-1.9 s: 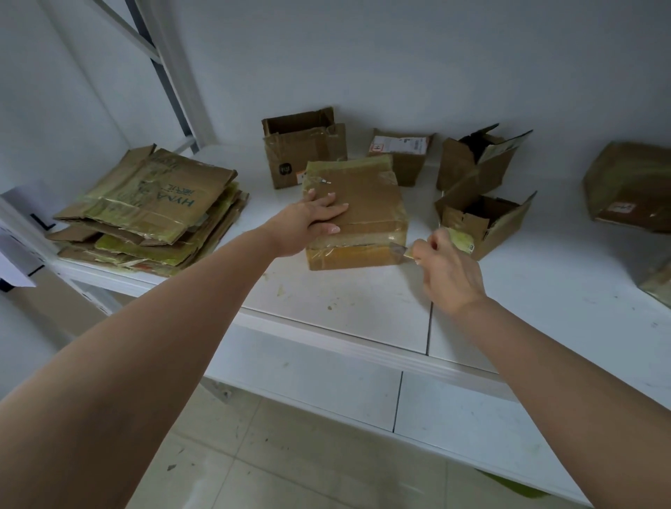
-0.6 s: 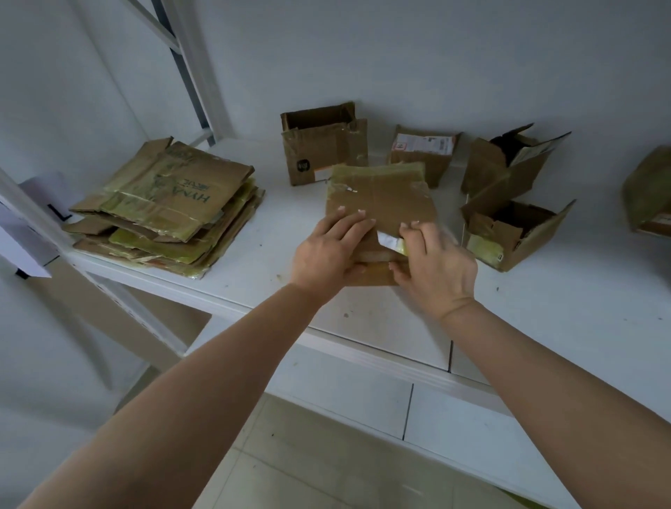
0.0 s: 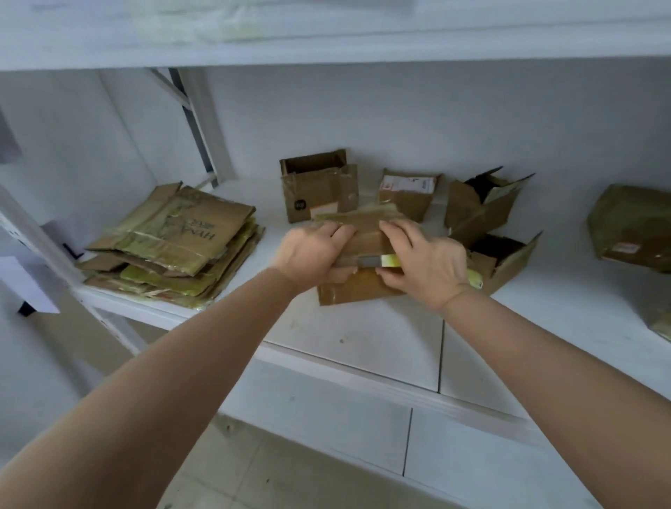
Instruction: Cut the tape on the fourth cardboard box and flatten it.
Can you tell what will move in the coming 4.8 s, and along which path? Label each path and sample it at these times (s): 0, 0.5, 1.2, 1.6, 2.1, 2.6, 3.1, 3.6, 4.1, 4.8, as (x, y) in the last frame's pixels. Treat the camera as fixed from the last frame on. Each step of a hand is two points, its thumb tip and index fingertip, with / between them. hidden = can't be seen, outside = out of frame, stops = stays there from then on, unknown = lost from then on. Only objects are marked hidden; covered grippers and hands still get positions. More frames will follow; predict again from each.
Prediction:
brown cardboard box with yellowish tape: (365, 252) (356, 256) (356, 252) (360, 255) (366, 266) (368, 266) (365, 275) (370, 278) (369, 268) (368, 261)
yellow-green utility knife: (388, 260) (375, 260) (379, 252) (387, 249) (381, 262) (396, 258) (403, 268) (437, 254) (423, 267) (375, 317)
left hand: (353, 267)/(349, 227) (348, 253)/(340, 216) (353, 247)/(349, 205) (341, 254)/(335, 219) (354, 258)/(355, 224) (354, 264)/(338, 224) (332, 282)/(336, 269) (347, 259)/(332, 252) (366, 281)/(356, 256) (341, 292)/(354, 245)
right hand: (382, 282)/(392, 235) (395, 264)/(390, 225) (385, 253)/(387, 220) (384, 260)/(403, 218) (394, 249)/(392, 231) (404, 264)/(402, 232) (405, 271)/(400, 252) (405, 257)/(427, 245) (408, 258)/(416, 269) (373, 316)/(360, 299)

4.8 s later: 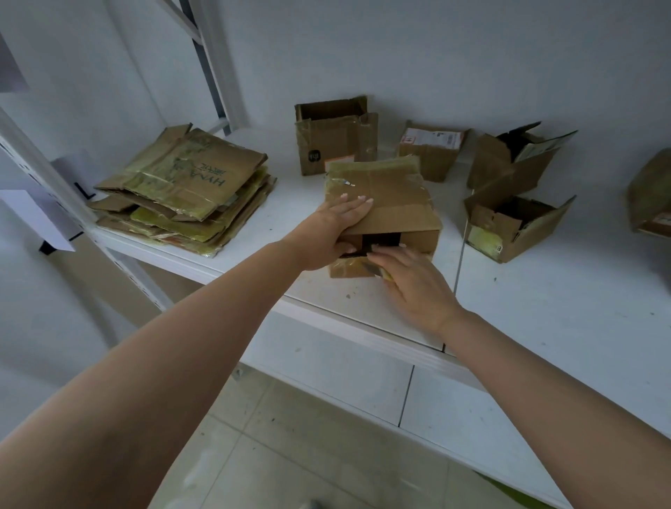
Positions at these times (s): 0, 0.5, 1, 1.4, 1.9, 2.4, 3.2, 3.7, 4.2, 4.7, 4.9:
brown cardboard box with yellowish tape: (382, 215) (379, 218) (382, 226) (384, 222) (383, 227) (379, 226) (383, 217) (382, 254) (372, 248) (372, 264) (369, 266)
yellow-green utility knife: (385, 274) (381, 279) (400, 293) (440, 249) (449, 256) (453, 253) (480, 262) (488, 264) (450, 214) (391, 266) (393, 267)
left hand: (352, 246)/(369, 197) (350, 242)/(367, 197) (360, 245)/(372, 196) (367, 245)/(371, 199) (377, 229)/(366, 204) (356, 264)/(366, 199) (330, 256)/(359, 223) (340, 287)/(370, 276) (344, 223)/(340, 196) (372, 256)/(351, 214) (372, 261)/(356, 220)
right hand: (383, 272)/(371, 255) (377, 278)/(366, 271) (390, 292)/(380, 279) (397, 250)/(453, 229) (431, 254)/(447, 225) (445, 252)/(439, 223) (467, 258)/(460, 254) (487, 269)/(477, 257) (448, 214)/(451, 185) (380, 262)/(388, 221) (381, 262)/(389, 226)

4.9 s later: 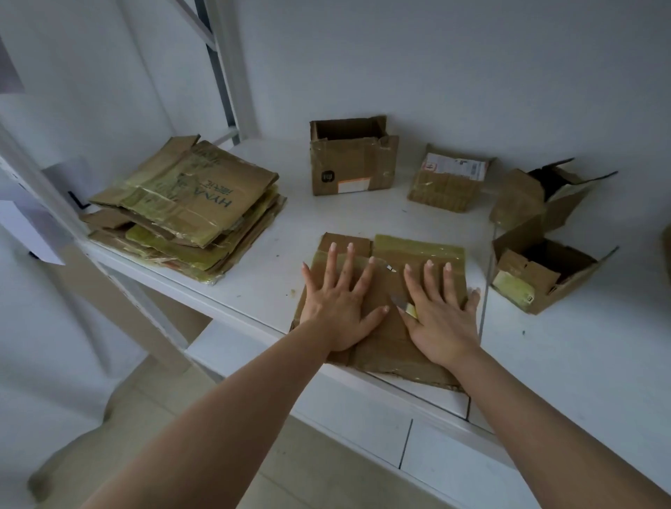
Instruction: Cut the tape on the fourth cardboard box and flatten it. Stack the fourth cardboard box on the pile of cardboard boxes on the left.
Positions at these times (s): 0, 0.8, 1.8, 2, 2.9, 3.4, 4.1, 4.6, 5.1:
brown cardboard box with yellowish tape: (384, 307) (392, 300) (276, 199) (205, 150) (214, 216) (215, 219) (202, 191) (189, 181) (189, 181)
yellow-green utility knife: (410, 310) (434, 305) (321, 212) (232, 161) (204, 229) (202, 229) (287, 214) (391, 232) (399, 244)
left hand: (389, 303)/(372, 255) (353, 301)/(318, 263) (213, 199)/(183, 133) (117, 142)/(99, 86) (181, 217)/(189, 189) (184, 218)/(192, 192) (224, 199)/(234, 169) (324, 193)/(334, 168) (326, 184)/(331, 172)
right hand: (398, 304)/(408, 264) (437, 309)/(441, 281) (313, 211)/(324, 188) (223, 161)/(238, 134) (195, 225)/(204, 195) (196, 226)/(205, 205) (280, 210)/(282, 218) (382, 226)/(386, 238) (389, 235)/(392, 251)

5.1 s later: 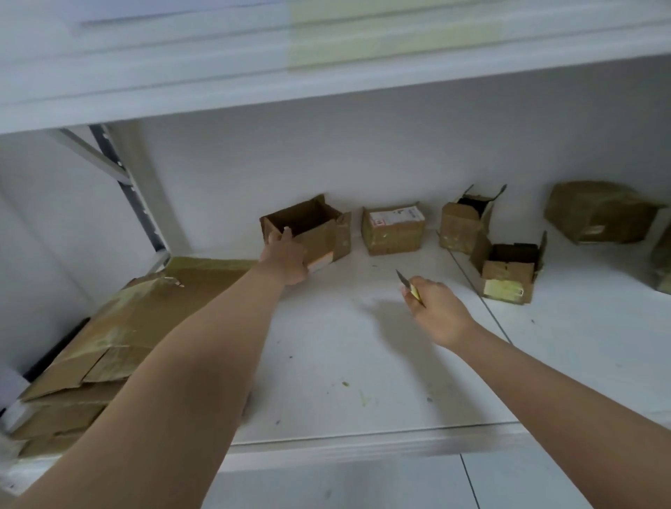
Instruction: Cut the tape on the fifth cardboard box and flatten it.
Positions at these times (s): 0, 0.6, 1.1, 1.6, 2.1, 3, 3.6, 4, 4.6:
cardboard box with black logo and barcode labels: (307, 235) (382, 282) (398, 311) (392, 310) (393, 311) (402, 307) (385, 312) (381, 310) (379, 309)
yellow-green utility knife: (414, 291) (458, 258) (476, 305) (476, 303) (463, 298) (457, 347) (491, 313) (471, 306) (465, 303)
left hand: (304, 267)/(300, 256) (346, 248)/(354, 245) (429, 293)/(408, 264) (427, 305)/(413, 272) (426, 301)/(414, 272) (451, 292)/(427, 270) (396, 327)/(399, 293) (388, 317)/(396, 292) (381, 318)/(392, 292)
right hand: (401, 286)/(410, 299) (449, 252)/(448, 249) (468, 308)/(475, 291) (478, 299)/(473, 309) (465, 298)/(465, 309) (460, 351)/(457, 356) (490, 312)/(488, 322) (477, 302)/(469, 309) (477, 306)/(468, 302)

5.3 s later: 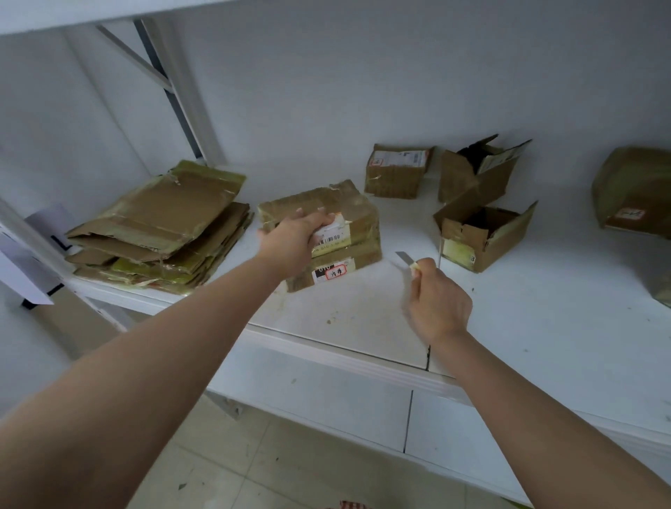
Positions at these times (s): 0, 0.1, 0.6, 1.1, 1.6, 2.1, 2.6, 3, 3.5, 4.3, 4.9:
cardboard box with black logo and barcode labels: (323, 234) (331, 231) (354, 227) (337, 237) (338, 237) (338, 236) (351, 236) (352, 232) (353, 233) (348, 227) (343, 223)
yellow-green utility knife: (414, 269) (415, 264) (402, 259) (398, 274) (388, 274) (392, 287) (416, 269) (389, 241) (390, 243) (377, 225) (376, 231)
left hand: (310, 233)/(332, 215) (318, 234)/(345, 208) (335, 246)/(343, 223) (364, 250)/(366, 211) (361, 255)/(372, 213) (374, 254)/(371, 214) (318, 249)/(339, 235) (335, 265)/(337, 223) (336, 267)/(335, 233) (318, 244)/(330, 218) (316, 245)/(326, 204)
right hand: (419, 269)/(419, 271) (419, 267)/(419, 270) (402, 269)/(399, 258) (399, 274)/(400, 282) (391, 279)/(392, 281) (400, 288)/(399, 288) (415, 273)/(417, 276) (385, 257)/(383, 215) (384, 254)/(395, 231) (374, 227)/(377, 220) (374, 248)/(379, 210)

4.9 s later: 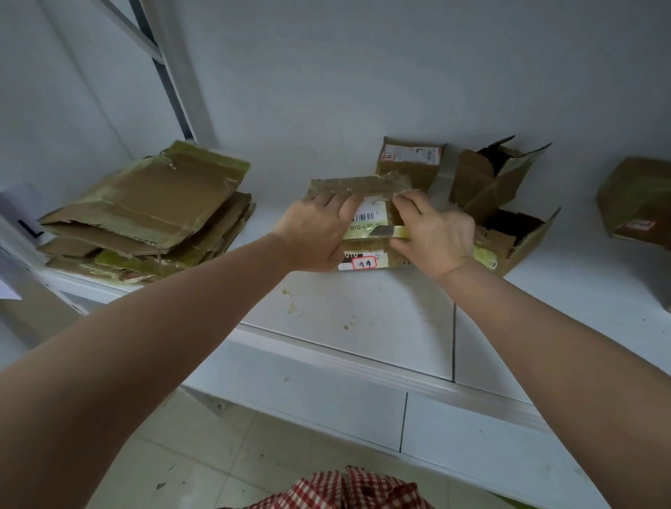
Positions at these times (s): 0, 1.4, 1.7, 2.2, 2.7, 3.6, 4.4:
cardboard box with black logo and barcode labels: (363, 221) (372, 232) (370, 232) (366, 244) (368, 241) (363, 237) (346, 238)
yellow-green utility knife: (398, 232) (426, 223) (432, 237) (388, 304) (389, 298) (408, 249) (431, 268)
left hand: (334, 244)/(346, 200) (348, 230)/(358, 198) (345, 231)/(359, 201) (336, 241)/(357, 204) (342, 235)/(353, 210) (344, 241)/(349, 208) (277, 251)/(299, 203)
right hand: (394, 250)/(402, 210) (409, 214)/(423, 201) (427, 244)/(435, 212) (383, 306)/(370, 286) (381, 302)/(376, 287) (387, 247)/(430, 221) (411, 269)/(413, 263)

